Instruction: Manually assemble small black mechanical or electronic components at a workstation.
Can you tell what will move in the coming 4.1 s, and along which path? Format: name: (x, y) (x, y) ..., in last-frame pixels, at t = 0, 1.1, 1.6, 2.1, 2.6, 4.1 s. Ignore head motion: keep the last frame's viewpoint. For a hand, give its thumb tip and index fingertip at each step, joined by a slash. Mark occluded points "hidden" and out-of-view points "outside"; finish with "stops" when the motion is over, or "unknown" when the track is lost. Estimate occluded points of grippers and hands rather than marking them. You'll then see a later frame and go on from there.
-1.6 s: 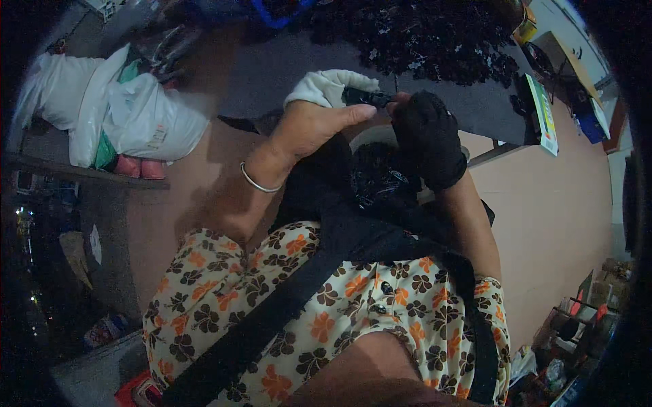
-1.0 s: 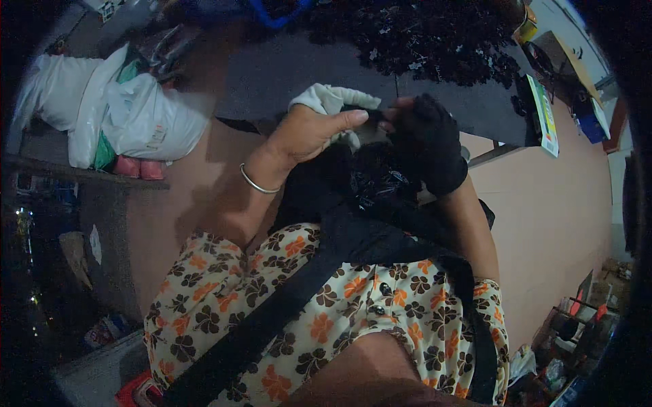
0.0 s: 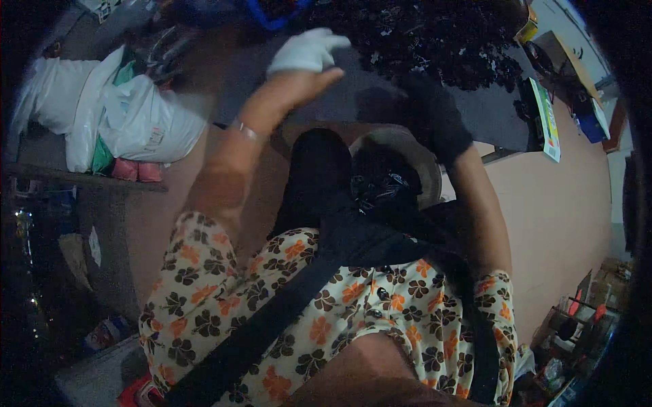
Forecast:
black hair clip: hidden (381, 80) (371, 86) (389, 121) hidden hidden
left hand: (346, 71)/(351, 51) (372, 91)/(372, 71) (367, 97)/(363, 83) (373, 108)/(378, 87) (346, 37)/(358, 29) (380, 104)/(390, 94)
right hand: (393, 111)/(395, 89) (396, 70)/(394, 84) (387, 88)/(390, 87) (394, 128)/(402, 120) (420, 89)/(420, 72) (415, 123)/(414, 112)

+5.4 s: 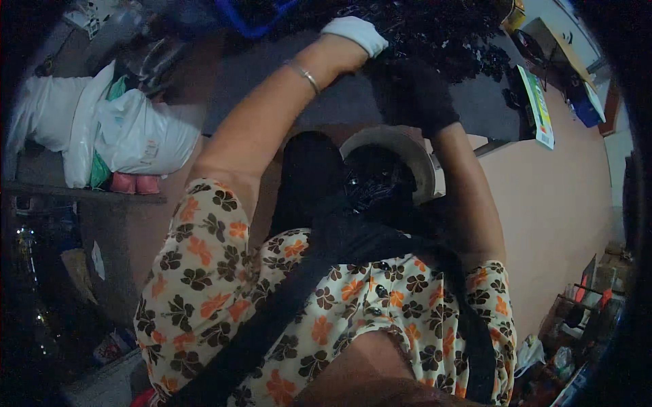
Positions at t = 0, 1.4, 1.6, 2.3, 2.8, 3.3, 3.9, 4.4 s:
black hair clip: hidden (367, 81) (375, 91) (362, 74) (358, 94) (353, 115) (358, 131) hidden
left hand: (368, 45)/(382, 43) (355, 92)/(358, 75) (365, 101)/(371, 86) (349, 83)/(352, 66) (355, 121)/(355, 103) (345, 141)/(356, 121) (360, 140)/(364, 124) (352, 54)/(347, 40)
right hand: (398, 77)/(394, 64) (396, 96)/(400, 95) (386, 99)/(387, 105) (381, 87)/(380, 94) (370, 105)/(369, 111) (353, 136)/(359, 137) (370, 137)/(373, 118) (377, 116)/(381, 104)

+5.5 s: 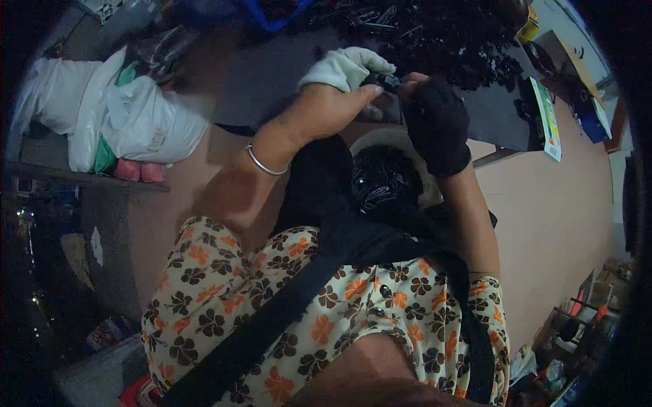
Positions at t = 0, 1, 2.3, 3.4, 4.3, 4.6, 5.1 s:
black hair clip: (381, 81) (380, 121) hidden hidden hidden hidden hidden
black hair clip: hidden hidden hidden hidden hidden (380, 37) (386, 68)
left hand: (380, 87)/(389, 73) (377, 122)/(385, 110) (354, 38)/(351, 34) (382, 104)/(390, 93) (372, 39)/(372, 30) (360, 36)/(365, 29) (376, 73)/(387, 57)
right hand: (405, 93)/(404, 86) (401, 142)/(394, 132) (406, 81)/(405, 61) (401, 116)/(401, 109) (426, 78)/(426, 67) (407, 78)/(405, 62) (415, 89)/(414, 77)

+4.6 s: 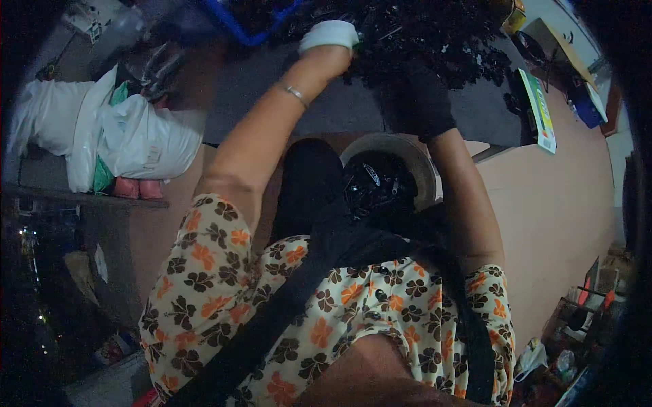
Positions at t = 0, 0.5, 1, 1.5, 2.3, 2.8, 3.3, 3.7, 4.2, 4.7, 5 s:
black hair clip: (363, 43) (367, 75) (368, 96) (383, 136) hidden hidden hidden hidden hidden hidden hidden
black hair clip: hidden hidden hidden hidden hidden (356, 84) (358, 87) (362, 102) (373, 119) hidden hidden
left hand: (342, 43)/(347, 36) (357, 81)/(367, 64) (373, 104)/(377, 88) (375, 133)/(378, 117) (326, 45)/(331, 36) (352, 90)/(359, 69) (358, 97)/(361, 80) (361, 111)/(367, 95) (367, 120)/(372, 109) (359, 33)/(363, 27) (365, 23)/(358, 25)
right hand: (390, 83)/(387, 66) (397, 94)/(395, 82) (391, 111)/(391, 103) (391, 146)/(393, 130) (386, 78)/(386, 57) (388, 94)/(383, 83) (393, 102)/(395, 93) (393, 115)/(386, 104) (381, 127)/(386, 116) (425, 77)/(428, 68) (417, 80)/(418, 61)

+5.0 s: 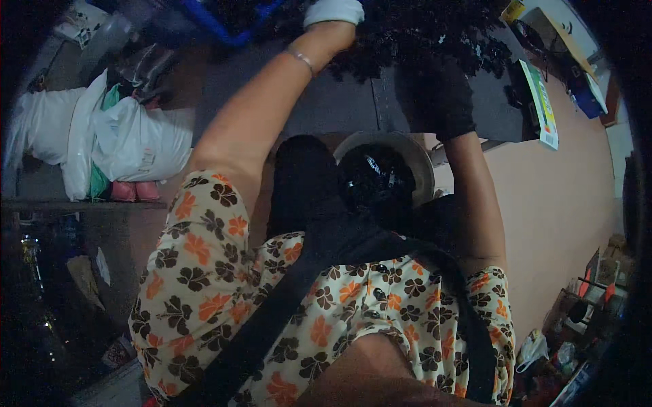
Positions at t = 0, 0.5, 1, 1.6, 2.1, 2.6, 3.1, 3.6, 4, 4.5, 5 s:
black hair clip: hidden hidden (350, 52) (369, 97) (366, 111) (386, 128) hidden hidden hidden hidden hidden
black hair clip: hidden hidden hidden hidden hidden hidden hidden (346, 42) (352, 72) (376, 98) (368, 109)
left hand: (354, 14)/(347, 15) (350, 22)/(357, 13) (336, 43)/(351, 35) (360, 107)/(376, 86) (369, 118)/(377, 100) (371, 116)/(378, 104) (370, 28)/(364, 21) (339, 52)/(343, 37) (344, 85)/(350, 66) (361, 107)/(371, 89) (364, 126)/(374, 111)
right hand: (411, 73)/(412, 53) (428, 86)/(426, 68) (427, 80)/(423, 63) (397, 105)/(394, 92) (391, 130)/(387, 125) (394, 135)/(396, 121) (417, 94)/(415, 71) (437, 87)/(438, 59) (448, 94)/(449, 75) (411, 112)/(416, 91) (398, 130)/(393, 116)

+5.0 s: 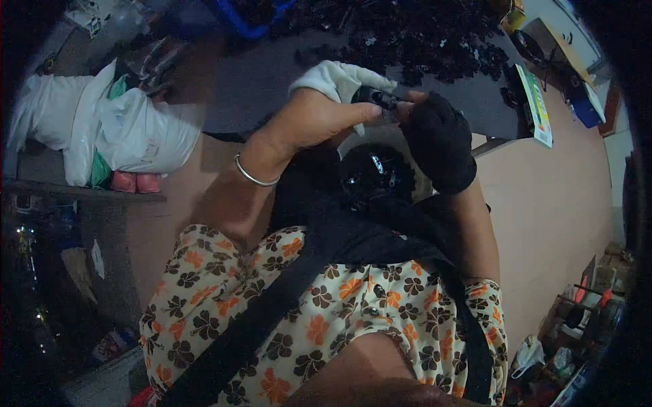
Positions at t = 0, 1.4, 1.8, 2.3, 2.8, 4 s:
black hair clip: hidden hidden hidden hidden (386, 96) (374, 123)
left hand: (374, 114)/(383, 101) (415, 20)/(399, 3) (354, 7)/outside (357, 31)/(353, 17) (380, 104)/(389, 86) (377, 137)/(383, 114)
right hand: (404, 120)/(400, 106) (420, 88)/(416, 74) (421, 90)/(419, 77) (418, 93)/(414, 73) (413, 98)/(417, 85) (403, 153)/(400, 130)

